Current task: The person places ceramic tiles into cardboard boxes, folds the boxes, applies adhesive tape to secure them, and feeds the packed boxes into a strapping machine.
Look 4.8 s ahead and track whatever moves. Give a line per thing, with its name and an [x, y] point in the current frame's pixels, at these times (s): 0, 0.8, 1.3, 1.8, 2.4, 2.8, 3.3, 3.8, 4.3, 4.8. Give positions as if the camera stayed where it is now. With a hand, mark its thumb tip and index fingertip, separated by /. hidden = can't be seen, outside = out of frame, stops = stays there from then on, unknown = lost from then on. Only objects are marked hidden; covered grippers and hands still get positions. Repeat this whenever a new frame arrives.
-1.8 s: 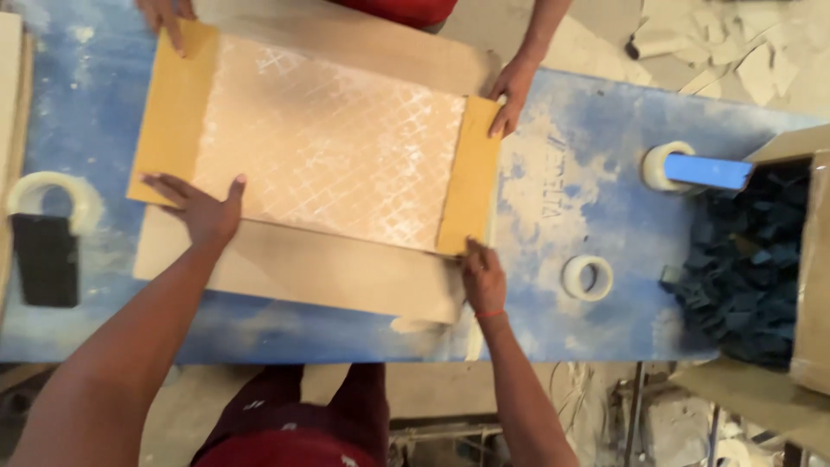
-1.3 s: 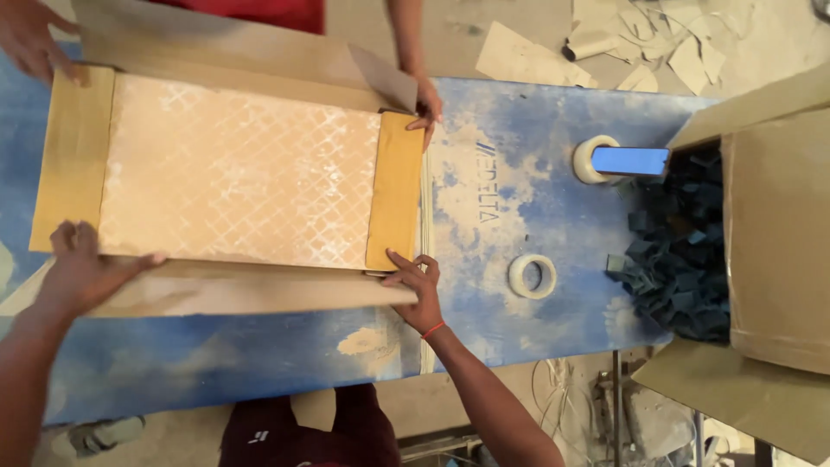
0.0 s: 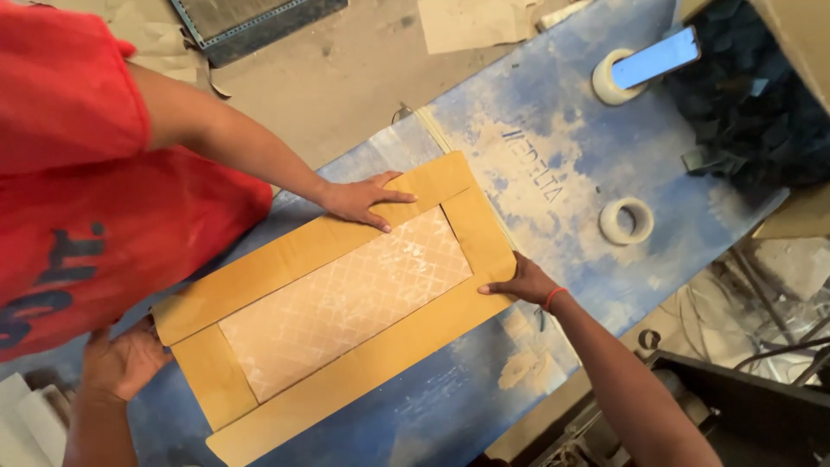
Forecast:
yellow cardboard box: [340, 307] [382, 399] outside outside outside outside outside outside outside outside
beige ceramic tile stack: [344, 304] [380, 397] [490, 460] outside outside outside outside stops
left hand: [104, 305]/[156, 292] [213, 398]/[198, 416] [446, 363]/[428, 356] outside/[652, 419] outside outside outside outside outside outside
right hand: [482, 290]/[499, 247] [524, 401]/[542, 353] outside outside outside outside outside outside outside outside

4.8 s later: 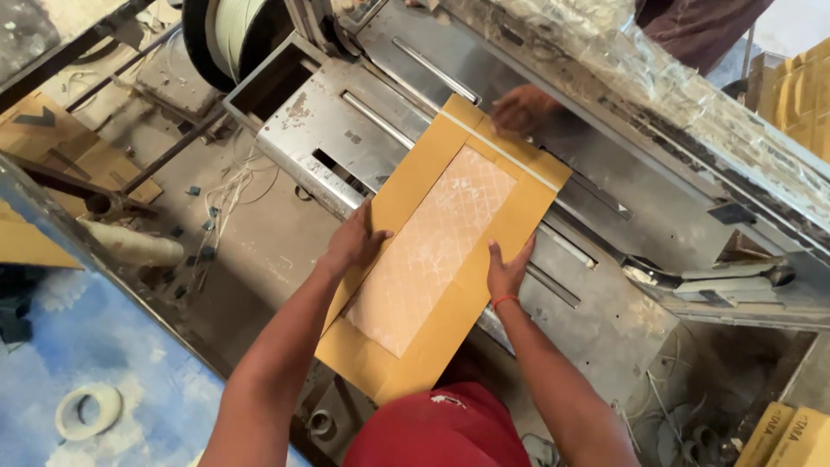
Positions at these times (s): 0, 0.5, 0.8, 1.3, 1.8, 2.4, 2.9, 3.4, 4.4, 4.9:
yellow cardboard box: [434, 249] [430, 248] [426, 242] [485, 151] [470, 154] hidden hidden hidden hidden hidden
beige ceramic tile stack: [431, 249] [434, 246] [430, 240] [490, 144] [481, 152] hidden hidden hidden hidden hidden
left hand: [388, 234]/[363, 196] [314, 308]/[303, 303] [307, 299]/[294, 298] [390, 194]/[333, 214] [376, 236]/[360, 240] [244, 406]/[253, 405] [200, 439]/[203, 449] [17, 466]/outside outside outside
right hand: [491, 241]/[533, 232] [474, 277]/[511, 270] [471, 267]/[505, 259] [520, 183]/[550, 175] [461, 223]/[471, 207] [152, 342]/[141, 332] outside outside outside outside

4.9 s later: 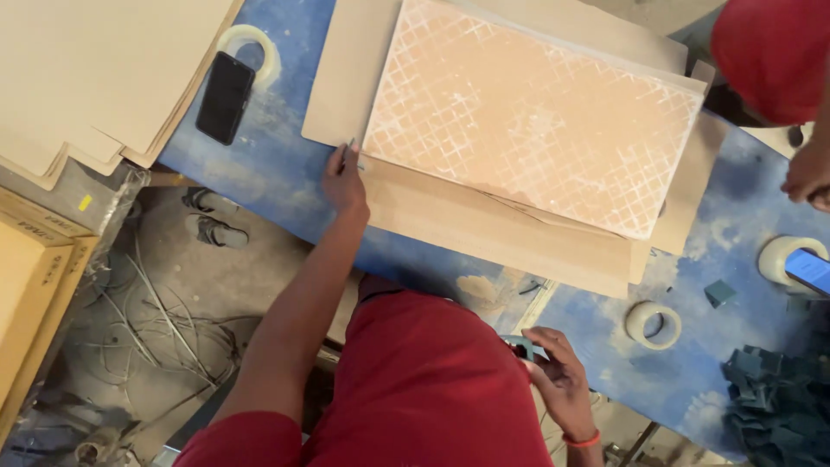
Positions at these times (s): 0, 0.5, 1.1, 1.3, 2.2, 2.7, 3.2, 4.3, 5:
yellow cardboard box: [519, 136] [519, 136] [519, 136] [519, 136] [514, 147] [521, 143] [524, 143] [530, 128] [507, 153]
beige ceramic tile stack: [532, 119] [532, 119] [532, 119] [532, 119] [523, 135] [525, 133] [529, 134] [532, 128] [513, 152]
dark green corner protector: [350, 153] [353, 152] [354, 153] [354, 154] [367, 157] [367, 159] [371, 159] hidden hidden
dark green corner protector: [521, 346] [647, 266] [631, 241] [627, 241] [638, 244] [637, 246] [640, 245] hidden hidden
left hand: [359, 149]/[351, 148] [348, 150]/[351, 145] [351, 155]/[338, 160] [354, 158]/[318, 161] [367, 155]/[356, 153] [369, 154]/[358, 161] [371, 157]/[358, 161] [430, 213]/[406, 150] [433, 35]/[426, 48]
right hand: [524, 362]/[524, 335] [642, 277]/[646, 271] [638, 246]/[647, 258] [638, 246]/[652, 262] [644, 244]/[646, 253] [645, 242]/[645, 246] [647, 243]/[651, 245] [621, 247]/[632, 241] [614, 230]/[629, 215]

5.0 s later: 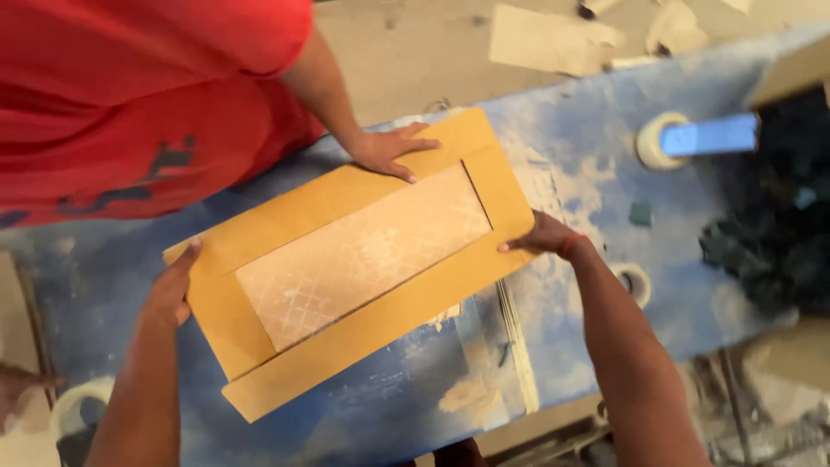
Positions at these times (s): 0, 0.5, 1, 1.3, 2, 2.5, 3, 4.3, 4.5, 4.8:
yellow cardboard box: [359, 259] [385, 363] outside outside outside outside outside outside outside outside
beige ceramic tile stack: [363, 256] [382, 367] outside outside outside outside outside outside outside outside
left hand: [195, 242]/[208, 245] [261, 301]/[258, 294] [462, 398]/[440, 368] outside/[545, 463] outside outside outside outside outside outside
right hand: [501, 247]/[506, 215] [525, 420]/[549, 390] outside outside outside outside outside outside outside outside

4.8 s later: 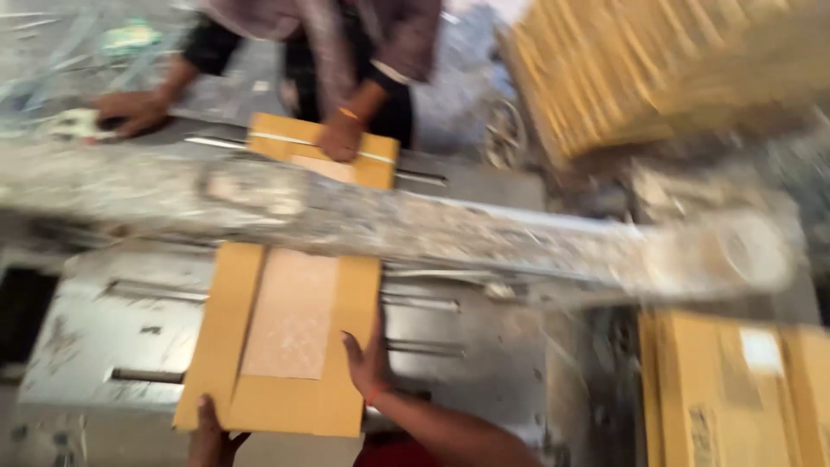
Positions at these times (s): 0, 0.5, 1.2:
yellow cardboard box: [296, 279] [305, 285] [237, 300]
left hand: [201, 396]/[219, 387] [230, 406]/[223, 399] outside
right hand: [340, 337]/[375, 304] [353, 321]/[387, 290] [275, 376]/[287, 373]

